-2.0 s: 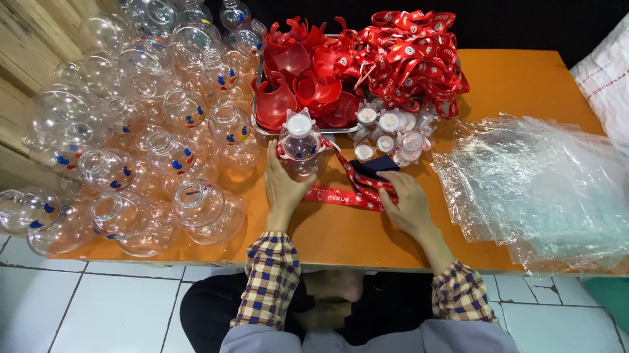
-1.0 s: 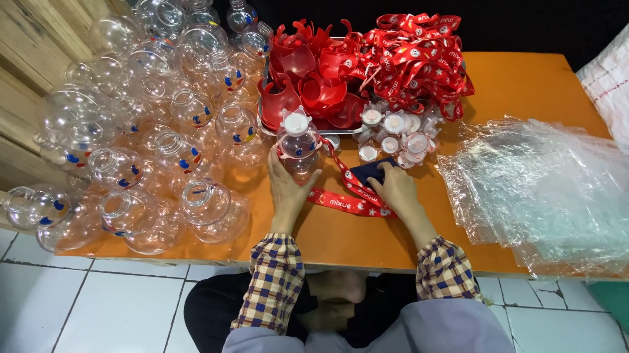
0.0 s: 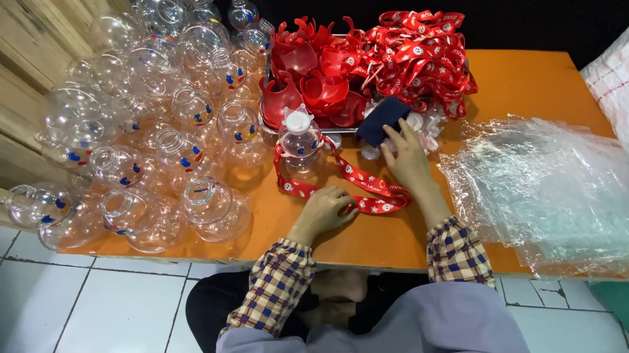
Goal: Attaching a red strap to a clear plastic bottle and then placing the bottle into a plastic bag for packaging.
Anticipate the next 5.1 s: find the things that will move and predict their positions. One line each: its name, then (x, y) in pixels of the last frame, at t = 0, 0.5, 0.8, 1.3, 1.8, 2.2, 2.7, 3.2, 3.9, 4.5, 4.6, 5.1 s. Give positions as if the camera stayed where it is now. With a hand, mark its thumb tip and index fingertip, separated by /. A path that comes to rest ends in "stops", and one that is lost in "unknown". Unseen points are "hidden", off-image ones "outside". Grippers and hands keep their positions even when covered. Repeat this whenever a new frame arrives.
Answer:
red printed strap: (352, 199) (351, 177) (352, 174) (345, 178) stops
dark blue cloth: (382, 121) (379, 147) stops
clear plastic bag: hidden hidden (505, 189) (491, 194) (357, 220) (348, 222) (349, 219) (357, 219) (355, 222) (359, 223) stops
left hand: (356, 211)/(353, 205) (354, 186)/(347, 181) (352, 182)/(344, 180) (359, 207)/(361, 207) (320, 215)/(310, 212) (317, 214)/(289, 187) (359, 233)/(341, 204) (355, 234)/(338, 205) (347, 239)/(317, 204) (340, 232)/(313, 196) (337, 222)/(309, 187) (327, 158)/(270, 124)
right hand: (384, 146)/(385, 128) (396, 158)/(397, 148) (449, 197)/(468, 173) (454, 201)/(458, 187) (337, 246)/(336, 222) (362, 248)/(369, 222) (392, 225)/(395, 216) (421, 234)/(424, 214) (389, 260)/(391, 231) (393, 261)/(395, 232) (389, 259)/(393, 229) (366, 239)/(364, 210)

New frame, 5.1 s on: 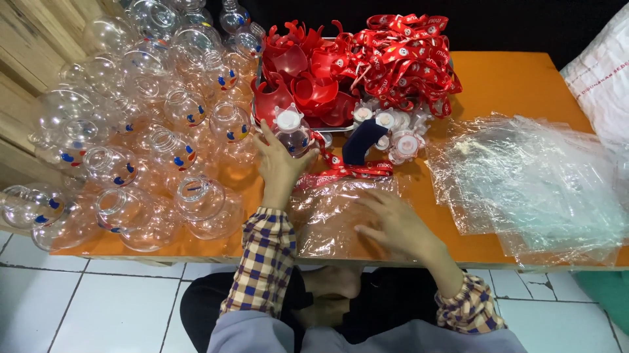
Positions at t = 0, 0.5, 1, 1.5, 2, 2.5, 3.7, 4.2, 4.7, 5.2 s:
clear snowman bottle with white cap: (292, 143) (291, 116) (323, 131) (325, 149) (327, 160) (339, 175) (327, 171) (336, 181) (348, 186) (361, 173)
red printed strap: (337, 172) (336, 157) (350, 141) (363, 161) (364, 156) (361, 175) (368, 159) (374, 190) (378, 195) (394, 190)
left hand: (318, 154)/(262, 122) (316, 122)/(272, 98) (347, 145)/(306, 111) (346, 164)/(304, 120) (345, 183)/(317, 138) (338, 190)/(338, 141) (324, 193)/(317, 135) (333, 193)/(321, 144) (346, 199)/(320, 152) (335, 222)/(319, 183)
right hand: (356, 232)/(354, 203) (334, 249)/(331, 215) (344, 235)/(342, 216) (351, 184)/(352, 160) (370, 150)/(354, 136) (334, 174)/(322, 164) (362, 160)/(361, 149) (357, 212)/(350, 174) (351, 192)/(355, 166) (371, 173)/(379, 163)

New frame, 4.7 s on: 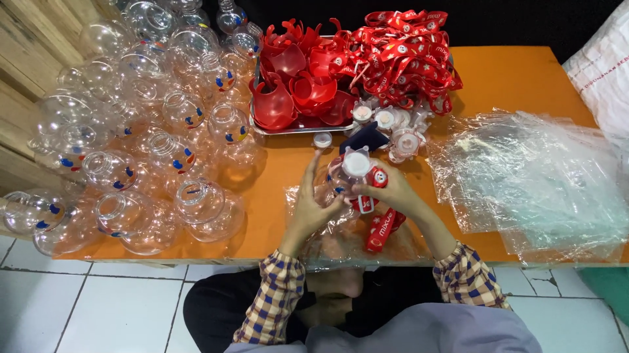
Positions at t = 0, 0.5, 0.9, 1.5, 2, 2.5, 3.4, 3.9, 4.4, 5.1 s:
clear snowman bottle with white cap: (348, 187) (361, 174) (354, 184) (335, 189) (320, 188) (335, 193) (337, 195) (337, 194) (339, 195) (345, 197)
red printed strap: (378, 196) (394, 190) (389, 197) (386, 187) (404, 185) (411, 164) (378, 192) (378, 193) (381, 192) (371, 194)
clear plastic bag: (352, 227) (345, 210) (341, 208) stops
left hand: (346, 201)/(320, 153) (336, 223)/(319, 184) (355, 232)/(321, 170) (341, 224)/(313, 175) (328, 219)/(296, 170) (342, 229)/(310, 177) (340, 229)/(312, 178) (340, 228)/(312, 178) (345, 228)/(315, 180) (352, 230)/(320, 182)
right hand: (351, 193)/(355, 166) (371, 174)/(379, 164) (365, 184)/(370, 168) (373, 212)/(370, 171) (423, 195)/(431, 209) (448, 145)/(443, 146) (370, 216)/(374, 166) (376, 199)/(383, 204) (378, 181)/(380, 185) (369, 147)/(370, 144)

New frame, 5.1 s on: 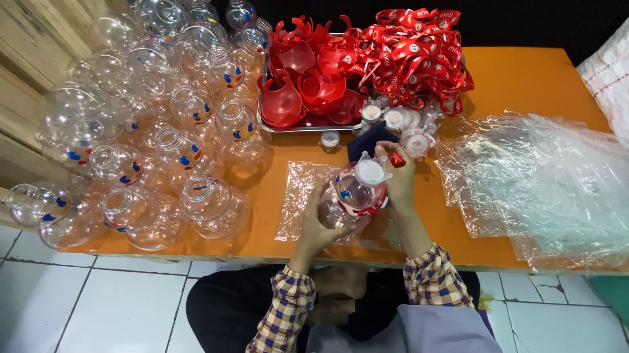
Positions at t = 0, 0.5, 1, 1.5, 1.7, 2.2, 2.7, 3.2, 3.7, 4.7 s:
clear snowman bottle with white cap: (352, 196) (355, 195) (358, 199) (391, 181) (396, 188) (403, 197) (410, 198) (404, 196) (398, 201) (399, 207)
red printed strap: (378, 194) (378, 204) (382, 212) (419, 203) (423, 209) (426, 218) (432, 219) (426, 219) (417, 218) (416, 220)
clear plastic bag: (345, 206) (345, 206) (345, 206) (342, 206) (340, 209) (315, 200) (312, 197) (315, 198) (315, 192) (318, 192)
left hand: (358, 230)/(327, 180) (361, 227)/(329, 180) (364, 227)/(338, 184) (336, 204)/(324, 188) (348, 210)/(334, 198) (360, 219)/(359, 204) (349, 198)/(350, 194) (354, 201)/(357, 195) (357, 202)/(358, 189) (372, 221)/(377, 169)
right hand: (378, 146)/(379, 143) (390, 160)/(372, 150) (359, 204)/(379, 159) (430, 170)/(420, 152) (439, 176)/(429, 164) (444, 188)/(431, 178) (451, 191)/(441, 181) (445, 192)/(435, 181) (436, 197)/(432, 183) (440, 208)/(435, 188)

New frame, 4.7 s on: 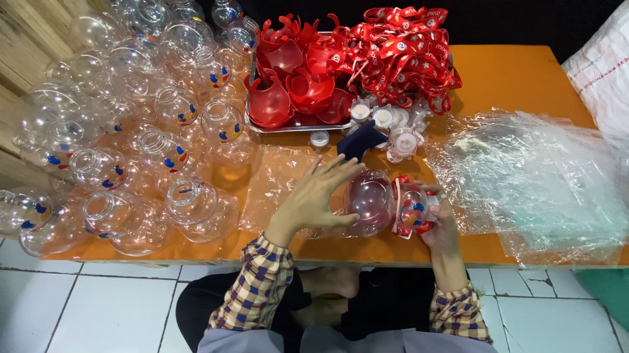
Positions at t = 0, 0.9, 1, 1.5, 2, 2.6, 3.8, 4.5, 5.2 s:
clear snowman bottle with white cap: (388, 205) (390, 209) (389, 209) (390, 213) (396, 206) (388, 198) (379, 193) (377, 195) (369, 196)
red printed strap: (406, 218) (405, 221) (405, 221) (405, 223) (410, 220) (406, 219) (397, 225) (396, 229) (392, 232)
clear plastic bag: (307, 192) (306, 198) (306, 198) (308, 202) (308, 178) (305, 161) (306, 154) (306, 153) (301, 168)
left hand: (361, 220)/(365, 168) (364, 227)/(369, 176) (365, 229)/(371, 176) (364, 234)/(373, 182) (396, 233)/(399, 181) (361, 210)/(334, 193) (358, 210)/(333, 188) (360, 212)/(350, 192) (360, 215)/(354, 198)
right hand: (429, 205)/(424, 186) (429, 215)/(424, 193) (431, 214)/(425, 192) (430, 217)/(425, 195) (431, 208)/(424, 188) (432, 203)/(426, 184) (420, 200)/(413, 182) (420, 204)/(409, 190) (411, 203)/(391, 191)

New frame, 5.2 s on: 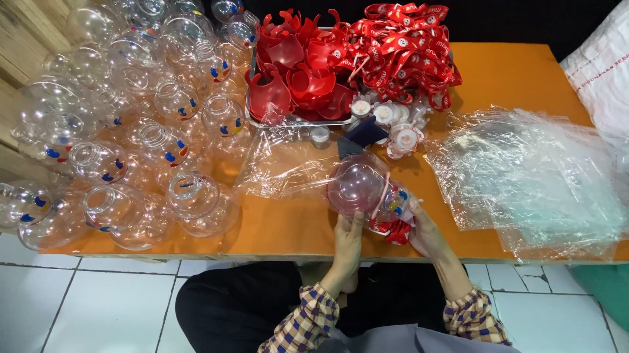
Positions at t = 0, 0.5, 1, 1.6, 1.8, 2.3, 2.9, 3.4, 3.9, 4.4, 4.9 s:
clear snowman bottle with white cap: (371, 192) (369, 194) (373, 198) (375, 206) (381, 208) (385, 212) stops
red printed strap: (392, 227) (393, 228) (394, 230) (399, 229) (406, 229) (414, 231) stops
clear plastic bag: (303, 163) (306, 168) (307, 176) (318, 192) (322, 198) (329, 199) (331, 203) (331, 203) (328, 203) (325, 208) (328, 216)
left hand: (361, 210)/(355, 194) (370, 215)/(357, 197) (375, 231)/(373, 212) (379, 175)/(380, 174) (386, 179)/(388, 176) (399, 181)/(401, 179) (394, 232)/(392, 180) (372, 221)/(387, 176) (395, 228)/(399, 201) (397, 240)/(399, 185) (382, 238)/(402, 192)
right hand: (412, 199)/(392, 187) (410, 196)/(390, 188) (410, 207)/(399, 189) (407, 211)/(399, 189) (410, 213)/(401, 183) (415, 214)/(411, 187) (406, 228)/(412, 175) (415, 217)/(415, 192) (415, 210)/(415, 189) (409, 207)/(406, 185) (411, 199)/(405, 190)

